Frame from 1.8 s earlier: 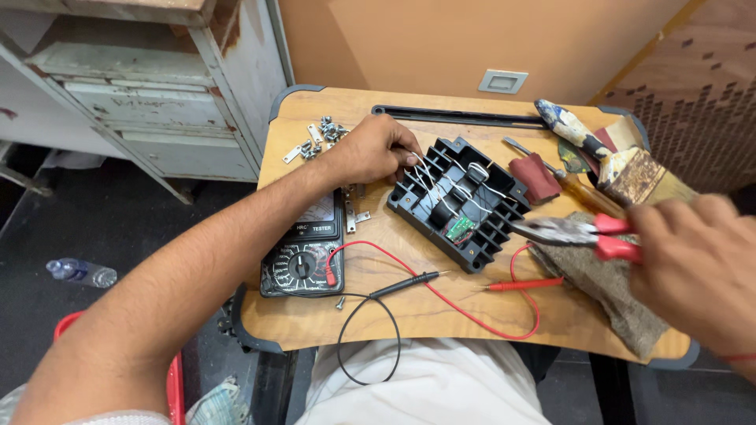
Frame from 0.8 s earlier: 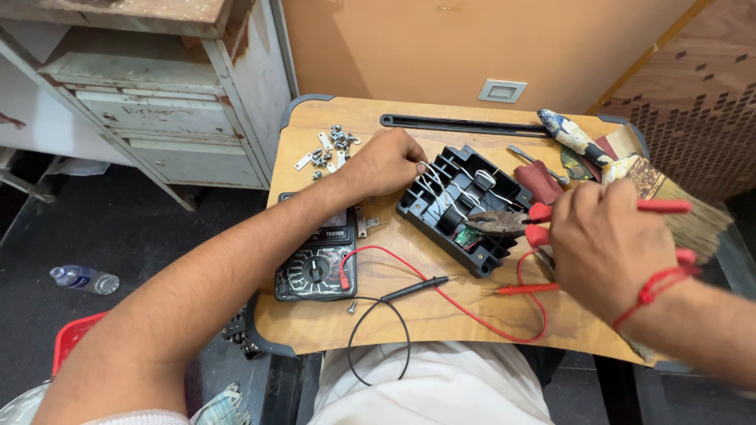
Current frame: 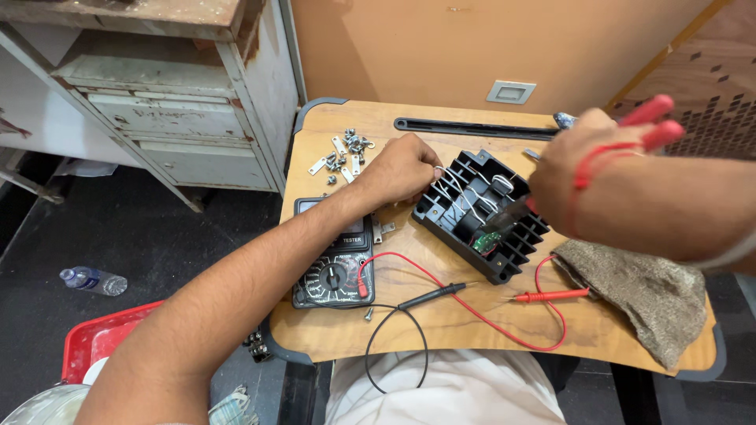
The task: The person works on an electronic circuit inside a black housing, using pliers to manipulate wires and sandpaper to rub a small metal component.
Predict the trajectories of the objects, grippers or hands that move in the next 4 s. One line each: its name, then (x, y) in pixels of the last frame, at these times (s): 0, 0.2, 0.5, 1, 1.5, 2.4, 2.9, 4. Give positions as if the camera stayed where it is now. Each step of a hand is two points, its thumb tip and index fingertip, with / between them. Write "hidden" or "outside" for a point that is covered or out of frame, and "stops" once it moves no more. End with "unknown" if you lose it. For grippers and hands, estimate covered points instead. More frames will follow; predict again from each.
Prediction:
red-handled pliers: (528, 204) (542, 204) (551, 220) (546, 227) (536, 225) (674, 277) (651, 272) (651, 272)
left hand: (433, 171)/(437, 179) (433, 171)/(434, 176) (430, 171)/(434, 180) (433, 168)/(434, 175) (449, 203)/(463, 149) (425, 183)/(439, 179) (424, 185)/(445, 166) (422, 181)/(440, 167)
right hand: (591, 193)/(614, 168) (575, 202)/(602, 186) (593, 219)/(613, 196) (579, 244)/(591, 224) (575, 228)/(590, 208) (689, 299)/(704, 284) (584, 256)/(582, 241) (500, 238)/(484, 227)

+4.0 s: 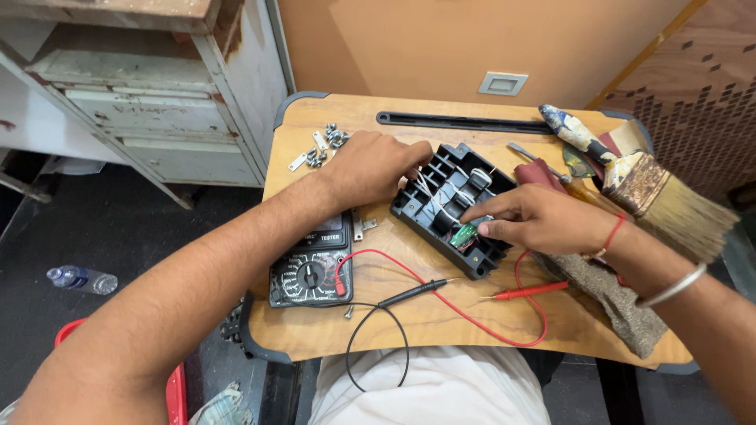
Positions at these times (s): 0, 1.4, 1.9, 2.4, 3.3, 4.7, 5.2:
screwdriver with amber handle: (572, 183) (537, 186) (514, 179) (514, 178) (510, 188) (514, 191) (529, 194)
left hand: (400, 177)/(418, 162) (396, 177)/(422, 160) (401, 172)/(425, 159) (397, 177)/(405, 163) (408, 179)/(409, 175) (409, 222)/(399, 211) (425, 259)/(407, 202)
right hand: (479, 233)/(464, 222) (548, 190)/(538, 186) (505, 178)/(533, 181) (501, 175)/(534, 183) (498, 177)/(535, 180) (496, 176)/(531, 178) (525, 177)/(556, 180)

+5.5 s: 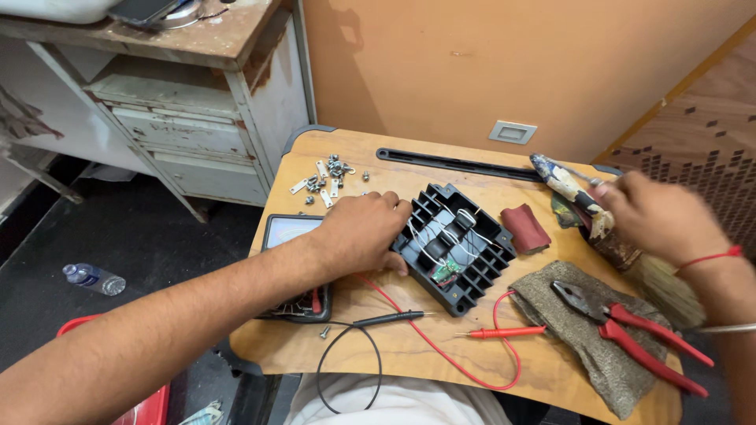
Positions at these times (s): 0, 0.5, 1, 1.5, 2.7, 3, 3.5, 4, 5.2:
screwdriver with amber handle: (598, 184) (570, 210) (554, 215) (532, 222) stops
black finned housing with circuit and white wires: (450, 248) (455, 243) (453, 241) (442, 246) (449, 237) (450, 235) stops
left hand: (400, 276)/(394, 218) (419, 267)/(416, 194) (424, 266)/(408, 208) (423, 268)/(410, 215) (435, 246)/(407, 212) (436, 248)/(405, 208) (439, 247)/(407, 209) (443, 248)/(407, 191) (448, 248)/(430, 201)
right hand: (600, 189)/(620, 195) (571, 222)/(596, 208) (455, 216)/(461, 208) (428, 224)/(437, 223) (452, 259)/(468, 258) (454, 254)/(475, 259) (458, 252)/(472, 251) (456, 255)/(466, 244) (459, 256)/(472, 256)

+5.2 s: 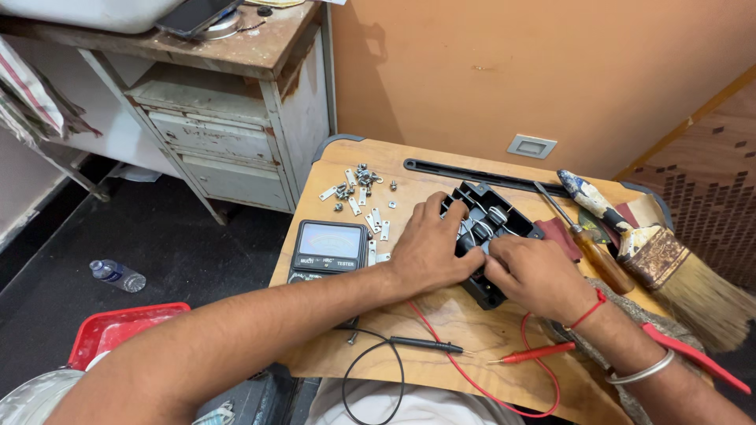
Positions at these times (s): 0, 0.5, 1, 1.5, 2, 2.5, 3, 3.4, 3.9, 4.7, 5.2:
left hand: (477, 254)/(460, 207) (480, 252)/(459, 206) (480, 245)/(462, 206) (478, 246)/(465, 207) (476, 244)/(466, 208) (479, 256)/(464, 200) (481, 254)/(464, 197) (483, 255)/(458, 190) (480, 256)/(453, 204) (480, 252)/(453, 208) (479, 242)/(470, 209)
right hand: (488, 263)/(500, 263) (500, 264)/(512, 272) (536, 252)/(554, 273) (515, 256)/(511, 251) (507, 231)/(500, 241) (504, 234)/(500, 242) (509, 224)/(498, 240) (516, 230)/(504, 251) (500, 205)/(491, 232) (507, 183)/(498, 212) (477, 192)/(473, 204)

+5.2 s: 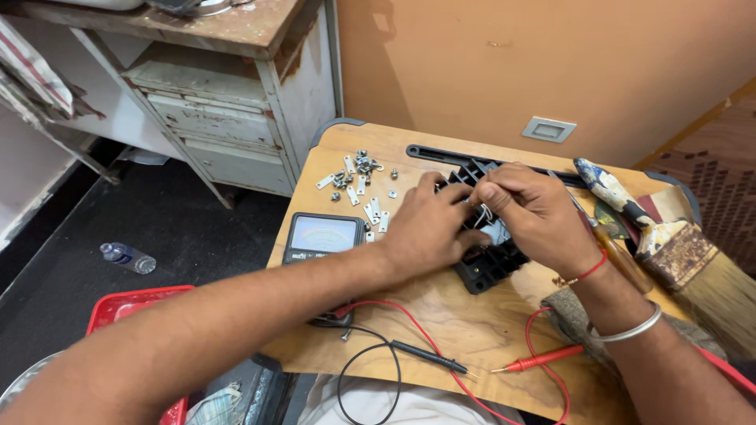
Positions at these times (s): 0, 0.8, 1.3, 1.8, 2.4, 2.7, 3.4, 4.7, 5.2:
black finned housing with circuit and white wires: (482, 227) (483, 227) (476, 230) (487, 226) (490, 225) (489, 228) (488, 230) (493, 232) (501, 220)
left hand: (486, 243)/(479, 206) (462, 210)/(469, 211) (464, 210)/(473, 206) (462, 205)/(472, 200) (468, 215)/(471, 209) (461, 216)/(473, 216) (467, 217)/(472, 195) (486, 236)/(462, 221) (491, 229)/(470, 219)
right hand: (486, 189)/(481, 202) (531, 209)/(505, 224) (534, 187)/(511, 208) (551, 225)/(529, 246) (527, 243)/(500, 257) (517, 245)/(505, 265) (528, 232)/(530, 264) (549, 219)/(543, 258) (541, 225)/(534, 260)

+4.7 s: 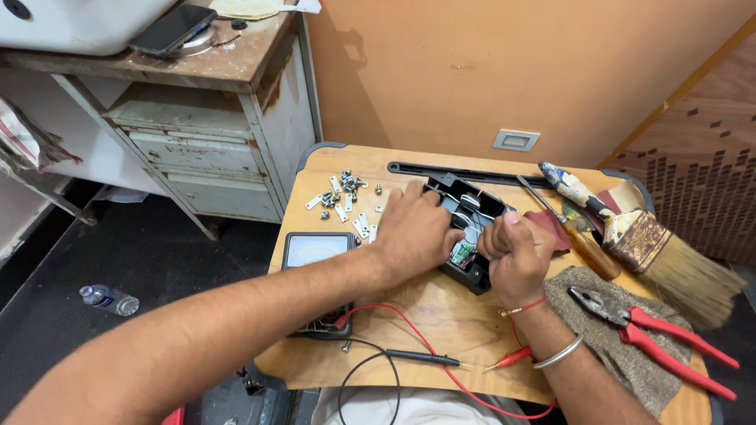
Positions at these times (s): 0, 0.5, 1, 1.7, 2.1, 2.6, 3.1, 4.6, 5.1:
left hand: (462, 236)/(439, 225) (466, 230)/(446, 223) (461, 232)/(441, 226) (461, 231)/(439, 232) (436, 246)/(437, 240) (440, 246)/(438, 240) (460, 225)/(440, 223) (440, 231)/(436, 221) (437, 220)/(445, 218)
right hand: (515, 215)/(515, 252) (509, 221)/(507, 254) (491, 226)/(490, 257) (508, 189)/(511, 222) (458, 168)/(477, 196) (435, 148)/(457, 174) (408, 160)/(420, 180) (470, 247)/(460, 233) (472, 247)/(462, 229)

